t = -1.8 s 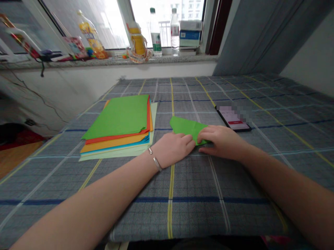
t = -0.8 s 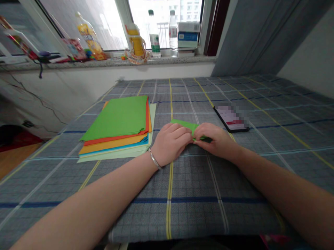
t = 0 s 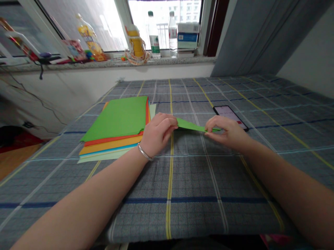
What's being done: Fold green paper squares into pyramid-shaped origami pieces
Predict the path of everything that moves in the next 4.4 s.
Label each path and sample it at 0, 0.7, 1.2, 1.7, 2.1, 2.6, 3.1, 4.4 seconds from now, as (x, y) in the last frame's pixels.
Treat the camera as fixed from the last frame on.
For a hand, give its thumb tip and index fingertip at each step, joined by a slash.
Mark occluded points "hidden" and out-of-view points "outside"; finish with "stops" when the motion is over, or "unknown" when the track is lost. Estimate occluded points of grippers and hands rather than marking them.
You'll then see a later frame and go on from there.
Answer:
folded green origami paper: (193, 126) (191, 116) (192, 128) (193, 129) (193, 135) (194, 121) (194, 132) (192, 144)
left hand: (175, 126)/(176, 128) (168, 117)/(164, 120) (194, 141)/(190, 140) (194, 143)/(187, 143) (184, 134)/(190, 128) (177, 124)/(180, 124) (175, 127)/(176, 116) (186, 148)/(191, 136)
right hand: (206, 133)/(210, 135) (214, 123)/(219, 121) (193, 137)/(195, 139) (194, 139)/(196, 141) (195, 143)/(196, 141) (207, 123)/(206, 126) (204, 125)/(205, 118) (198, 147)/(192, 138)

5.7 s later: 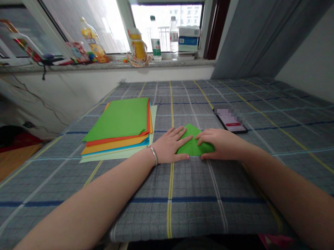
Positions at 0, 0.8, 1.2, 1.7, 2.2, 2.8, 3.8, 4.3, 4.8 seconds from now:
left hand: (190, 159)/(191, 136) (189, 156)/(193, 140) (190, 153)/(191, 144) (188, 152)/(191, 147) (189, 147)/(186, 146) (186, 140)/(182, 137) (183, 137)/(183, 133) (189, 149)/(196, 138) unknown
right hand: (202, 159)/(199, 147) (201, 150)/(204, 153) (201, 149)/(202, 152) (201, 154)/(197, 151) (201, 148)/(201, 146) (199, 141)/(202, 140) (198, 139)/(199, 134) (199, 138)/(199, 132) (216, 135)/(209, 132)

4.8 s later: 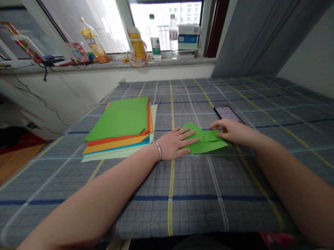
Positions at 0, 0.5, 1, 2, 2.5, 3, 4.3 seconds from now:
right hand: (216, 134)/(209, 130) (210, 135)/(207, 124) (216, 141)/(215, 137) (198, 137)/(200, 138) (192, 141)/(199, 138) (197, 142)/(198, 128) (220, 141)/(207, 132)

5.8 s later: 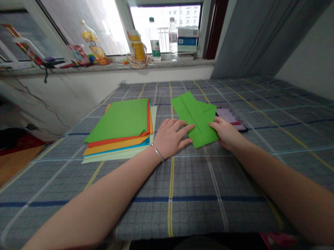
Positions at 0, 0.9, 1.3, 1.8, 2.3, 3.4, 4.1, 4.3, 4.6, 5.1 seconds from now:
folded green origami paper: (196, 119) (196, 125) (196, 122) (195, 119) (191, 114) (191, 139) (191, 140) (192, 141) (192, 141) (191, 137)
left hand: (194, 141)/(194, 126) (187, 137)/(198, 131) (184, 135)/(193, 131) (180, 130)/(183, 127) (172, 120)/(173, 120) (175, 133)/(174, 130) (175, 135)/(176, 131) (178, 136)/(185, 132) (189, 149)/(193, 141) (190, 151)/(192, 142)
right hand: (207, 124)/(205, 120) (197, 131)/(191, 128) (207, 126)/(206, 126) (203, 125)/(198, 124) (204, 124)/(212, 106) (207, 133)/(207, 131) (207, 135)/(206, 131) (205, 136)/(200, 133) (199, 149)/(193, 140) (200, 150)/(195, 146)

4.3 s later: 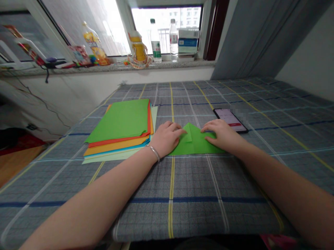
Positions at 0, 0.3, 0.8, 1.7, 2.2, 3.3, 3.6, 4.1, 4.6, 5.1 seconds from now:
folded green origami paper: (192, 142) (193, 142) (192, 138) (191, 134) (191, 134) (196, 135) stops
left hand: (178, 137)/(186, 133) (189, 150)/(194, 142) (191, 152)/(192, 142) (184, 137)/(182, 135) (182, 136)/(183, 132) (192, 150)/(197, 138) (191, 151)/(198, 138) (191, 151)/(199, 139) (191, 152)/(203, 140) (192, 151)/(202, 141)
right hand: (205, 137)/(201, 133) (199, 150)/(193, 141) (201, 151)/(195, 146) (199, 136)/(200, 135) (198, 136)/(200, 134) (216, 127)/(210, 128) (208, 141)/(205, 141) (225, 139)/(225, 143) (216, 139)/(211, 131) (225, 140)/(216, 136)

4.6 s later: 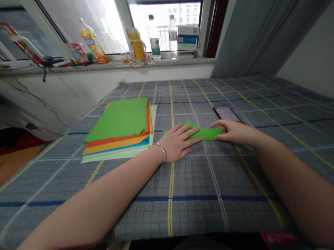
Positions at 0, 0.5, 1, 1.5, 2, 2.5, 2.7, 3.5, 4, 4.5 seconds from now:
folded green origami paper: (197, 133) (196, 133) (194, 132) (193, 132) (193, 132) (190, 130) (190, 130) (194, 133) stops
left hand: (191, 150)/(203, 139) (191, 149)/(201, 139) (192, 150)/(199, 135) (191, 151)/(198, 135) (189, 153)/(194, 139) (189, 153)/(193, 137) (189, 153)/(192, 142) stops
right hand: (216, 137)/(211, 129) (224, 138)/(216, 134) (200, 133)/(200, 133) (199, 133)/(201, 133) (202, 132)/(200, 131) (197, 141)/(192, 142) (198, 141)/(193, 143) (216, 140)/(216, 145) (228, 141)/(226, 145) (202, 142)/(199, 139)

